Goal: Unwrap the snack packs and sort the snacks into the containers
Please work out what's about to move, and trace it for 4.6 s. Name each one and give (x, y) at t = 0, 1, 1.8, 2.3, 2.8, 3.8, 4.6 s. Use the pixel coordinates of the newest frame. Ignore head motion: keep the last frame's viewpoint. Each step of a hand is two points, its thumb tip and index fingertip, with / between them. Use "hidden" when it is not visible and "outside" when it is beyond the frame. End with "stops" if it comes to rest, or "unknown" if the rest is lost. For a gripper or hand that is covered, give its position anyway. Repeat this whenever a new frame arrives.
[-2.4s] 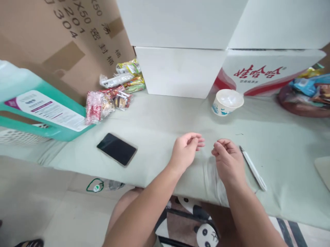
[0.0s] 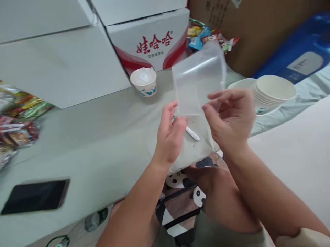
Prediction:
clear plastic bowl: (199, 81) (144, 117) (138, 94) stops
paper cup stuffed with plastic wrap: (144, 82) (144, 82) (172, 81) (195, 72) (216, 64) (211, 52) (218, 57)
right hand: (207, 106)/(218, 101) (156, 89)/(150, 78) (178, 87)/(178, 87) unknown

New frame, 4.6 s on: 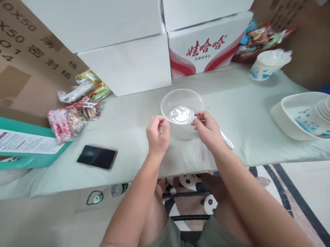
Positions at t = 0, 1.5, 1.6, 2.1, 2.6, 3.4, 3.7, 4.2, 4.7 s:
empty paper cup with blue leaf print: hidden outside outside (301, 60) (210, 90) stops
bundle of red snack bars: (59, 126) (59, 126) (59, 126) (59, 126) (59, 126) (59, 126) (59, 126) (71, 130) (141, 129)
clear plastic wrap: (59, 126) (59, 126) (59, 126) (59, 126) (59, 126) (59, 126) (59, 126) (71, 131) (141, 128)
left hand: (166, 121)/(168, 127) outside outside (289, 86)/(283, 90) (212, 122)/(215, 118) (118, 122)/(129, 123) (80, 141)/(88, 138) (80, 142)/(83, 144) (95, 132)/(109, 137)
right hand: (193, 120)/(193, 117) outside outside (303, 108)/(301, 97) (221, 105)/(221, 103) (171, 130)/(173, 129) (112, 135)/(107, 131) (67, 123)/(62, 128) (142, 135)/(147, 136)

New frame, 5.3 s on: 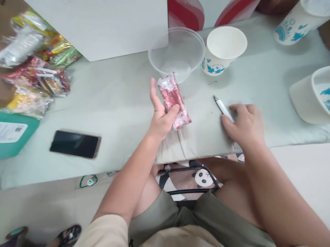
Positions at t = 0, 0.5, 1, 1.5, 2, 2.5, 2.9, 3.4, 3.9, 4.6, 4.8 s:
white utility knife: (225, 112) (200, 115) (194, 117) (184, 121) (179, 130) (218, 110) stops
bundle of red snack bars: (174, 102) (180, 107) (182, 109) (174, 104) (148, 98) (176, 106) (174, 108) (182, 120) (194, 127) (189, 126) (193, 132)
clear plastic wrap: (174, 100) (181, 104) (182, 109) (174, 102) (147, 97) (176, 106) (174, 108) (180, 125) (191, 129) (187, 129) (192, 134)
left hand: (180, 105)/(159, 79) (182, 116)/(181, 99) (184, 110)/(181, 95) (174, 102)/(169, 89) (140, 91)/(135, 82) (181, 110)/(169, 90) (180, 104)/(167, 87) (189, 116)/(176, 90) (198, 133)/(194, 123) (194, 115)/(181, 109) (196, 114)/(184, 115)
right hand: (225, 116)/(228, 110) (200, 120)/(197, 123) (194, 118)/(196, 132) (187, 131)/(176, 128) (186, 136)/(179, 129) (193, 123)/(193, 112) (187, 134)/(182, 136) (197, 122)/(200, 111) (220, 100)/(220, 105) (193, 118)/(197, 123) (188, 122)/(198, 126)

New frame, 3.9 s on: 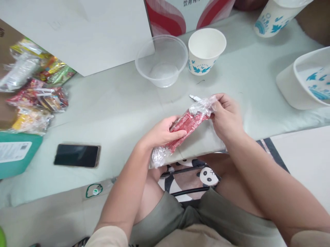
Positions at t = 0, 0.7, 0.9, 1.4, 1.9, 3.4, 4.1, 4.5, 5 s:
bundle of red snack bars: (187, 126) (175, 127) (174, 133) (173, 133) (174, 129) (176, 133) (168, 120) (163, 118) (161, 114)
clear plastic wrap: (185, 129) (179, 129) (183, 133) (183, 133) (180, 126) (182, 131) (178, 115) (174, 118) (172, 118)
left hand: (190, 132)/(187, 122) (184, 115)/(172, 110) (183, 114)/(174, 116) (179, 113)/(177, 116) (175, 104)/(172, 111) (185, 118)/(175, 114) (171, 105)/(164, 99) (166, 101)/(157, 94) (162, 100)/(152, 94)
right hand: (207, 98)/(209, 103) (181, 118)/(188, 122) (177, 123)/(190, 125) (180, 121)/(189, 124) (181, 122)/(186, 108) (182, 118)/(187, 123) (181, 120)/(187, 111) (189, 112)/(193, 104) (184, 121)/(189, 103)

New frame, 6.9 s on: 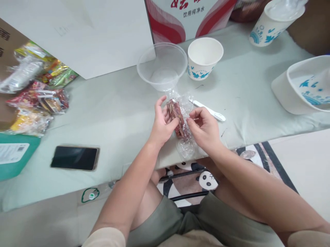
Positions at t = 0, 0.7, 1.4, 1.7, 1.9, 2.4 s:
bundle of red snack bars: (178, 119) (179, 113) (169, 121) (165, 119) stops
clear plastic wrap: (183, 123) (176, 103) (182, 125) (179, 120) (183, 124) (179, 126)
left hand: (183, 119)/(167, 98) (181, 112)/(174, 113) (165, 109)/(166, 113) (154, 106)/(151, 108) (163, 108)/(156, 111) (158, 116)/(156, 123)
right hand: (186, 120)/(189, 118) (184, 122)/(183, 119) (197, 107)/(199, 112) (210, 103)/(212, 101) (205, 109)/(204, 107) (164, 128)/(170, 117)

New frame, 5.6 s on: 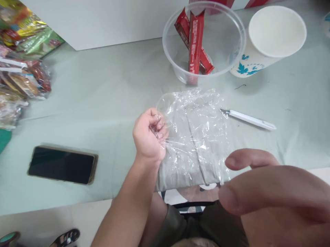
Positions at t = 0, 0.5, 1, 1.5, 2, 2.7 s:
clear plastic wrap: (193, 135) (195, 135) (199, 143) (188, 166) (203, 138) (215, 143)
left hand: (159, 115)/(150, 127) (159, 115)/(152, 125) (165, 115)/(158, 126) (180, 137)/(161, 138) (148, 94)/(152, 107) (196, 132)/(178, 128)

